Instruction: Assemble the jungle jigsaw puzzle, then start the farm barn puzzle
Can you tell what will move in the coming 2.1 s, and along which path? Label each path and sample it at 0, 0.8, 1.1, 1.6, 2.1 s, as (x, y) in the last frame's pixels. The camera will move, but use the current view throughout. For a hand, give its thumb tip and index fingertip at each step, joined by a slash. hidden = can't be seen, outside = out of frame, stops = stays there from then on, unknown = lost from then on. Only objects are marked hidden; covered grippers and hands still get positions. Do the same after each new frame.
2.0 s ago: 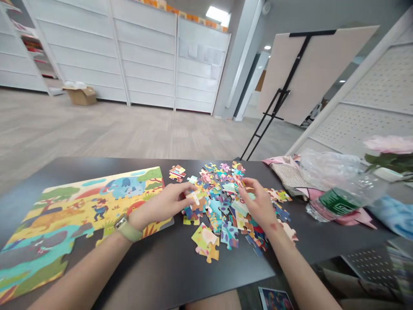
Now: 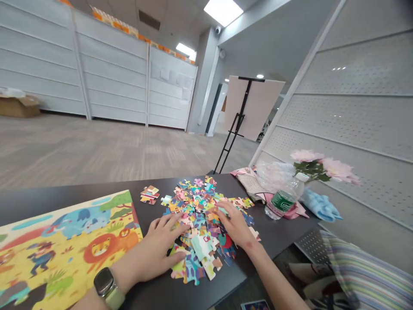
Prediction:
green jungle puzzle piece: hidden (223, 193) (224, 193) (104, 243) outside
left hand: (184, 251)/(192, 228) (181, 254)/(190, 224) (171, 235)/(180, 211) outside/(15, 277) outside/(14, 287)
right hand: (218, 211)/(214, 205) (227, 194)/(226, 191) (225, 190)/(229, 190) (114, 239)/(115, 234) (30, 298)/(29, 299)

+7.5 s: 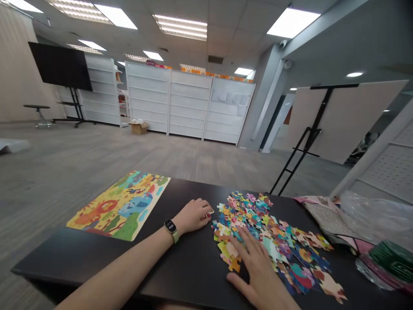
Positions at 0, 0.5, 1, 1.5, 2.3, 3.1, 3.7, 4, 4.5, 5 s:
red-striped yellow and blue puzzle piece: (207, 208) (206, 221) (207, 204) (214, 213) (214, 213) (214, 213) (205, 233) (212, 234) (208, 237) (208, 237)
red and purple barn puzzle piece: hidden hidden hidden hidden hidden hidden hidden (235, 211) (223, 219) (209, 214)
small yellow patterned puzzle piece: hidden hidden hidden (225, 217) (227, 219) (254, 201) hidden hidden hidden hidden
left hand: (209, 218)/(213, 213) (211, 229)/(217, 220) (210, 214)/(214, 206) (213, 211)/(211, 204) (215, 213)/(214, 212) (214, 217)/(214, 217) (202, 231)/(199, 231) (211, 231)/(210, 233) (222, 223)/(219, 213) (214, 210)/(216, 210)
right hand: (233, 268)/(230, 236) (220, 223)/(219, 217) (230, 209)/(227, 204) (226, 212)/(223, 211) (228, 210)/(227, 214) (256, 195)/(256, 195) (239, 209)/(234, 201) (235, 209)/(232, 203) (229, 205)/(229, 206) (234, 210)/(229, 208)

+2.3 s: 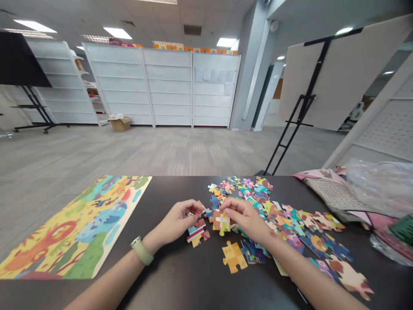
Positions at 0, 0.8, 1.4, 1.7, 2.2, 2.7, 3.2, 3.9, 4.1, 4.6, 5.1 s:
red-striped yellow and blue puzzle piece: (197, 232) (197, 232) (192, 249) (203, 247) (201, 246) (201, 246) (199, 245) (201, 244) (203, 241) (201, 237) (199, 238)
red and purple barn puzzle piece: hidden hidden hidden (231, 207) (216, 222) (197, 220) (181, 253) (180, 251) (180, 253) (186, 258) (190, 263)
cream and brown puzzle piece: (204, 212) (199, 209) stops
small yellow patterned puzzle piece: (221, 222) (253, 193) hidden hidden hidden hidden hidden hidden hidden hidden hidden
left hand: (204, 217)/(204, 215) (204, 222)/(205, 220) (192, 240)/(189, 241) (203, 239)/(202, 241) (215, 228)/(211, 214) (202, 214)/(206, 212) (184, 247)/(191, 234) (172, 261)/(183, 239) (173, 266)/(184, 239) (178, 273)/(188, 239) (183, 274)/(187, 241)
right hand: (222, 211)/(221, 213) (255, 185)/(254, 183) (236, 203)/(229, 193) (230, 205)/(226, 197) (221, 204)/(223, 204) (229, 206)/(224, 204) (207, 252)/(196, 248) (210, 250)/(199, 245) (211, 247)/(200, 243) (209, 244)/(200, 239) (206, 245)/(199, 242)

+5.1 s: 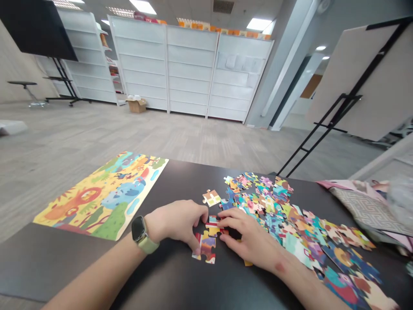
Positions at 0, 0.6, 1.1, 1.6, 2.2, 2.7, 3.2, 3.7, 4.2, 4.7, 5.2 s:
red-striped yellow and blue puzzle piece: (214, 226) (213, 225) (210, 226) (210, 227) (213, 225) (219, 222) (229, 214) (228, 220) (228, 221) (236, 218) (239, 217)
red and purple barn puzzle piece: (206, 247) (211, 250) (212, 251) (212, 251) (208, 248) (214, 239) (213, 227) (212, 210) (211, 210) (217, 212) (220, 212)
left hand: (199, 256)/(203, 226) (208, 256)/(209, 215) (210, 257)/(211, 214) (211, 258)/(211, 216) (204, 254)/(208, 212) (207, 249)/(214, 225) (211, 232)/(219, 224) (215, 220)/(219, 208) (225, 222)/(220, 210) (231, 221)/(221, 211) (234, 222)/(221, 211)
right hand: (223, 235)/(216, 230) (221, 233)/(216, 233) (221, 236)/(212, 239) (222, 235)/(212, 239) (225, 230)/(216, 228) (229, 223)/(225, 222) (235, 217)/(233, 208) (236, 219)/(236, 208) (236, 220)/(234, 209) (228, 221)/(228, 219) (229, 220)/(229, 217)

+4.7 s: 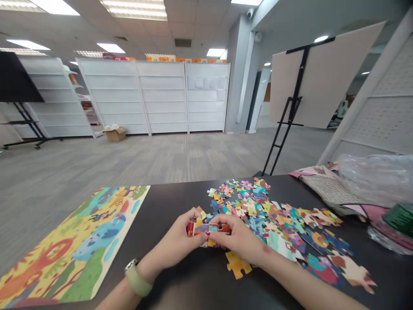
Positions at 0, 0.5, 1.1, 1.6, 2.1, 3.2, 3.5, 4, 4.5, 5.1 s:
red-striped yellow and blue puzzle piece: (218, 231) (220, 229) (221, 228) (221, 230) (224, 224) (220, 223) (219, 222) (220, 226) (216, 223) (203, 264)
red and purple barn puzzle piece: (197, 230) (200, 229) (202, 230) (202, 232) (201, 225) (199, 225) (198, 225) (197, 229) (191, 243) (183, 265)
right hand: (207, 236)/(210, 234) (209, 235)/(211, 232) (209, 236)/(216, 236) (210, 239)/(216, 237) (213, 234)/(213, 227) (207, 232)/(211, 237) (208, 230)/(209, 234) (210, 240)/(219, 239) (208, 241)/(209, 219) (350, 275)/(331, 264)

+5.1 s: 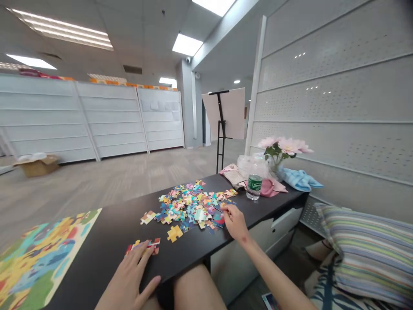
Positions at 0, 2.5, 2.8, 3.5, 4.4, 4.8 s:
red-striped yellow and blue puzzle piece: (153, 246) hidden (171, 242) stops
lime green and brown puzzle piece: hidden (187, 231) (197, 215) (162, 231) (137, 275) (142, 269)
right hand: (225, 214)/(220, 213) (190, 232)/(187, 229) (192, 212)/(187, 210) (161, 222)/(163, 217) (146, 274)/(137, 272) (153, 267)/(142, 267)

